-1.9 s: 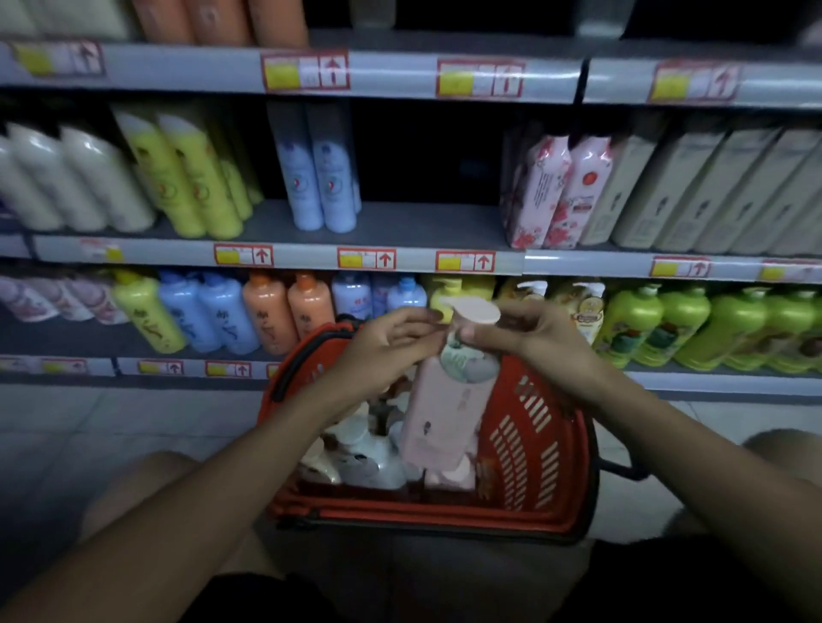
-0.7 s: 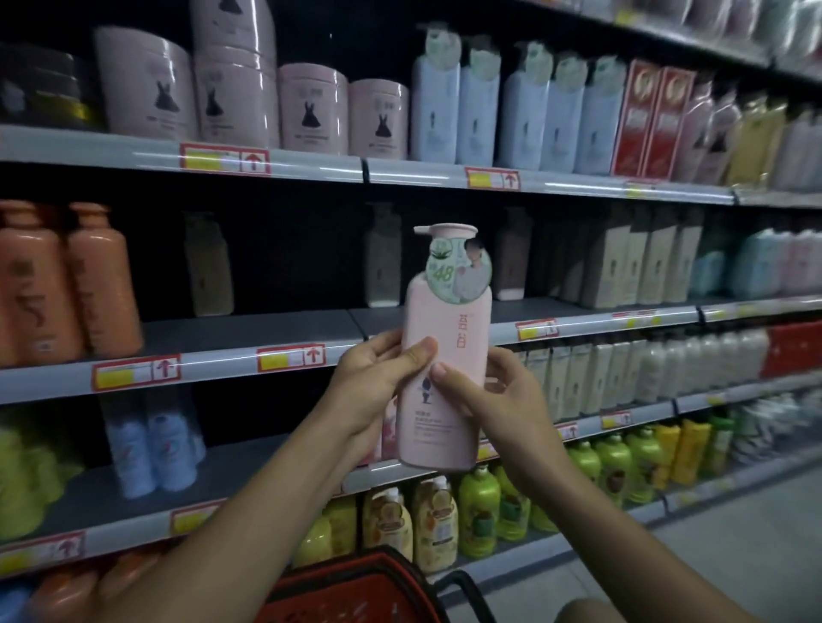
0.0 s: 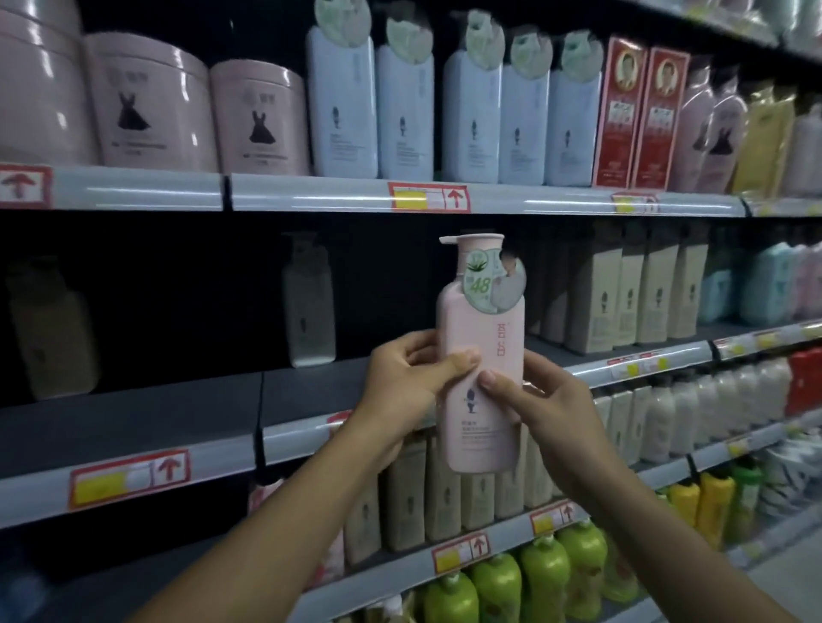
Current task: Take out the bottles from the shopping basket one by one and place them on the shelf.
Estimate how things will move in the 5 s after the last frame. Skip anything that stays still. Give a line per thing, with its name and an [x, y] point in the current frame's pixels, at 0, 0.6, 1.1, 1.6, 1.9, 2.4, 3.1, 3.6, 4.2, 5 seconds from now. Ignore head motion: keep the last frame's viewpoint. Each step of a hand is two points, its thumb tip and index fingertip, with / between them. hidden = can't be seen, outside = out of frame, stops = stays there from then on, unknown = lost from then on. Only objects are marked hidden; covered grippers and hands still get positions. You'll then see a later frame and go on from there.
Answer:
pink pump bottle: [480, 364] [498, 304] [487, 309] [482, 303] [475, 298] [489, 298] [496, 296] stops
left hand: [474, 354]/[455, 333] [511, 303]/[490, 282] [500, 326]/[479, 298] [498, 322]/[497, 325] [490, 326]/[488, 327] [495, 314]/[490, 309] [329, 508]/[325, 508] outside outside outside
right hand: [487, 380]/[489, 351] [517, 315]/[516, 291] [511, 323]/[514, 302] [509, 327]/[518, 324] [501, 324]/[511, 322] [511, 325]/[521, 317] [372, 492]/[383, 478] outside outside outside/[201, 583]

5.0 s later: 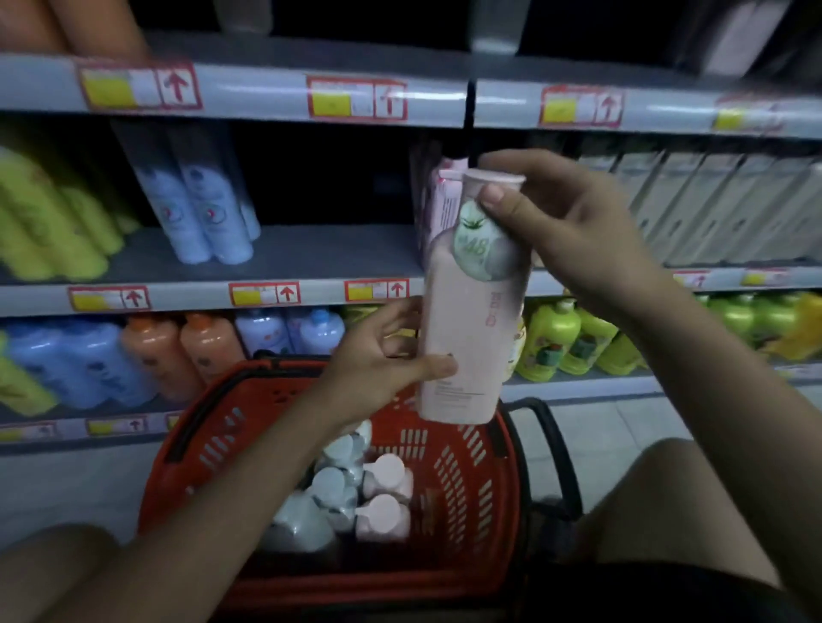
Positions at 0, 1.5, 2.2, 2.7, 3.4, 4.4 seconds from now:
pink pump bottle: [470, 308] outside outside outside outside outside
left hand: [444, 370]/[431, 308] outside [740, 2]/outside [682, 42]/[681, 10] [653, 35]/[640, 35] outside
right hand: [486, 187]/[484, 161] outside outside [702, 33]/[723, 28] [665, 49]/[661, 58] outside

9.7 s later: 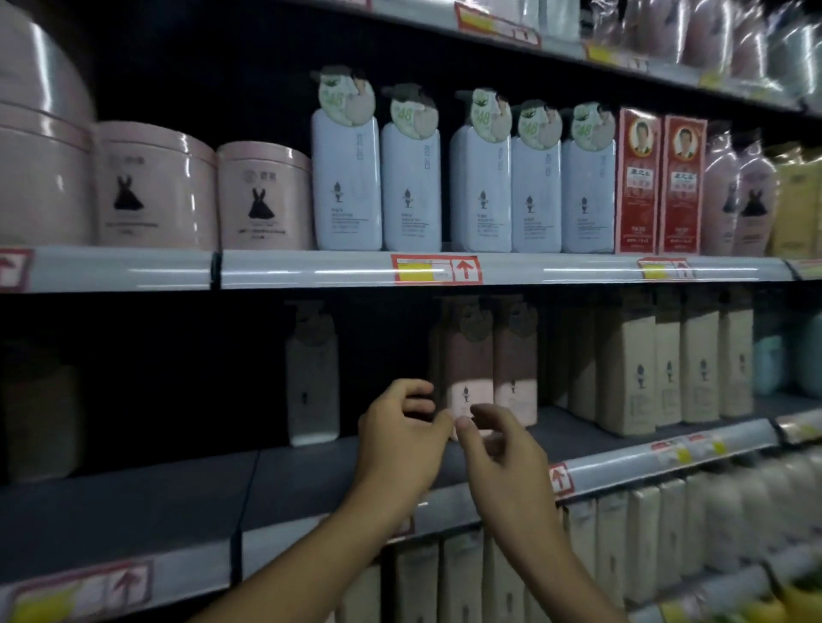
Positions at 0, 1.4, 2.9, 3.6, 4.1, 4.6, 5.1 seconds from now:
pink pump bottle: hidden outside outside [519, 448] [498, 391] stops
left hand: [452, 408]/[436, 385] outside outside [508, 461]/[479, 417] [489, 405]/[469, 373] [495, 430]/[458, 369] [493, 425]/[448, 372]
right hand: [463, 416]/[465, 403] outside outside [523, 461]/[513, 434] [502, 411]/[498, 384] [498, 407]/[501, 386] [513, 403]/[527, 387]

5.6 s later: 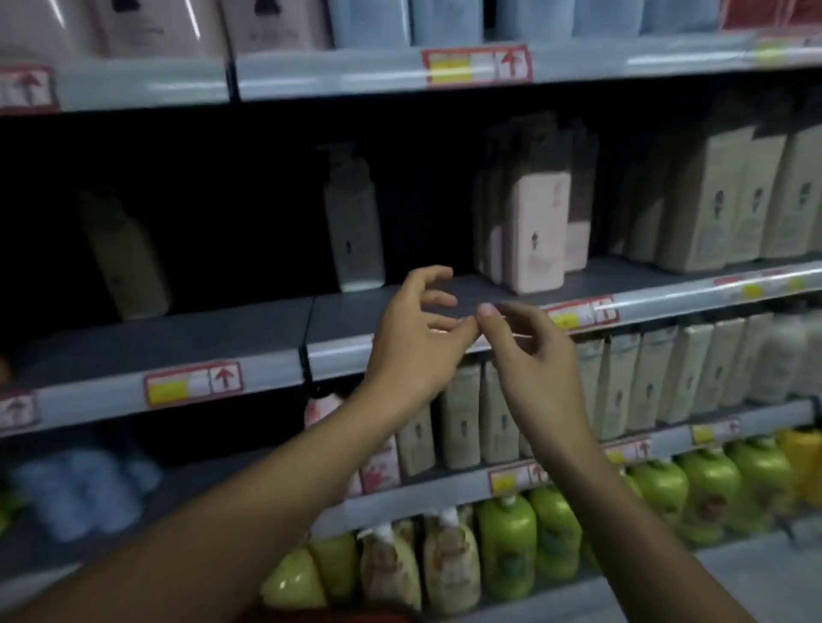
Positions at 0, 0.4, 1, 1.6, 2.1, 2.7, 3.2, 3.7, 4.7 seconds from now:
pale green pump bottle: hidden outside outside outside outside outside [273, 559] [303, 453] [397, 255]
left hand: [484, 313]/[456, 274] outside/[249, 579] outside outside outside outside/[213, 611] outside/[72, 578] [112, 554]/[150, 451] [352, 255]/[334, 226]
right hand: [490, 305]/[491, 300] [285, 610]/[300, 588] outside outside outside/[248, 622] [78, 469]/[81, 410] outside/[151, 496] [130, 554]/[197, 461] [362, 245]/[368, 223]

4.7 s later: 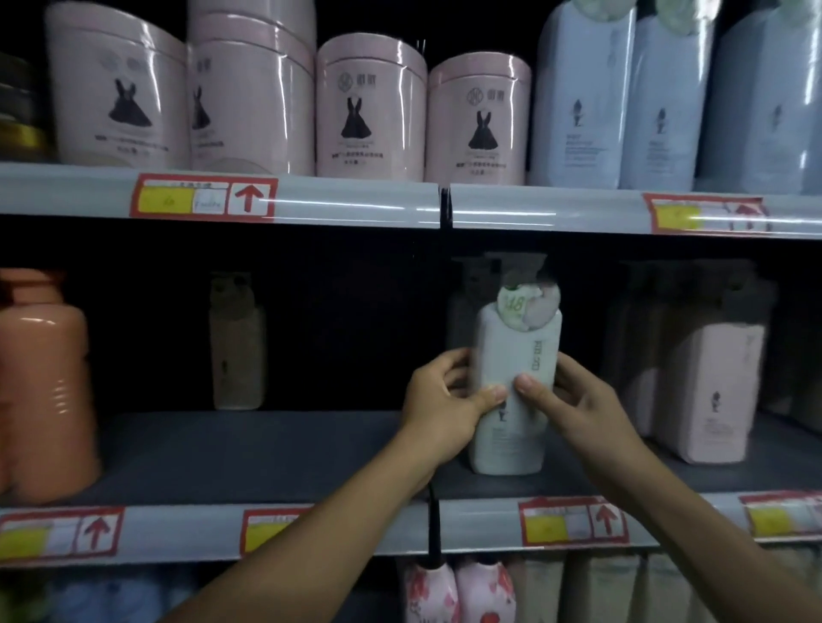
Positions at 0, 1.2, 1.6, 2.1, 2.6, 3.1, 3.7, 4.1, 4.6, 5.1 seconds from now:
pale green pump bottle: [514, 375] [489, 362] stops
pale green pump bottle: outside outside outside outside outside outside outside outside outside [569, 398]
left hand: [506, 390]/[479, 349] [488, 390]/[445, 362] [457, 399]/[430, 375] outside outside outside outside unknown
right hand: [523, 383]/[521, 353] [491, 402]/[506, 394] [483, 399]/[485, 381] outside outside outside outside unknown

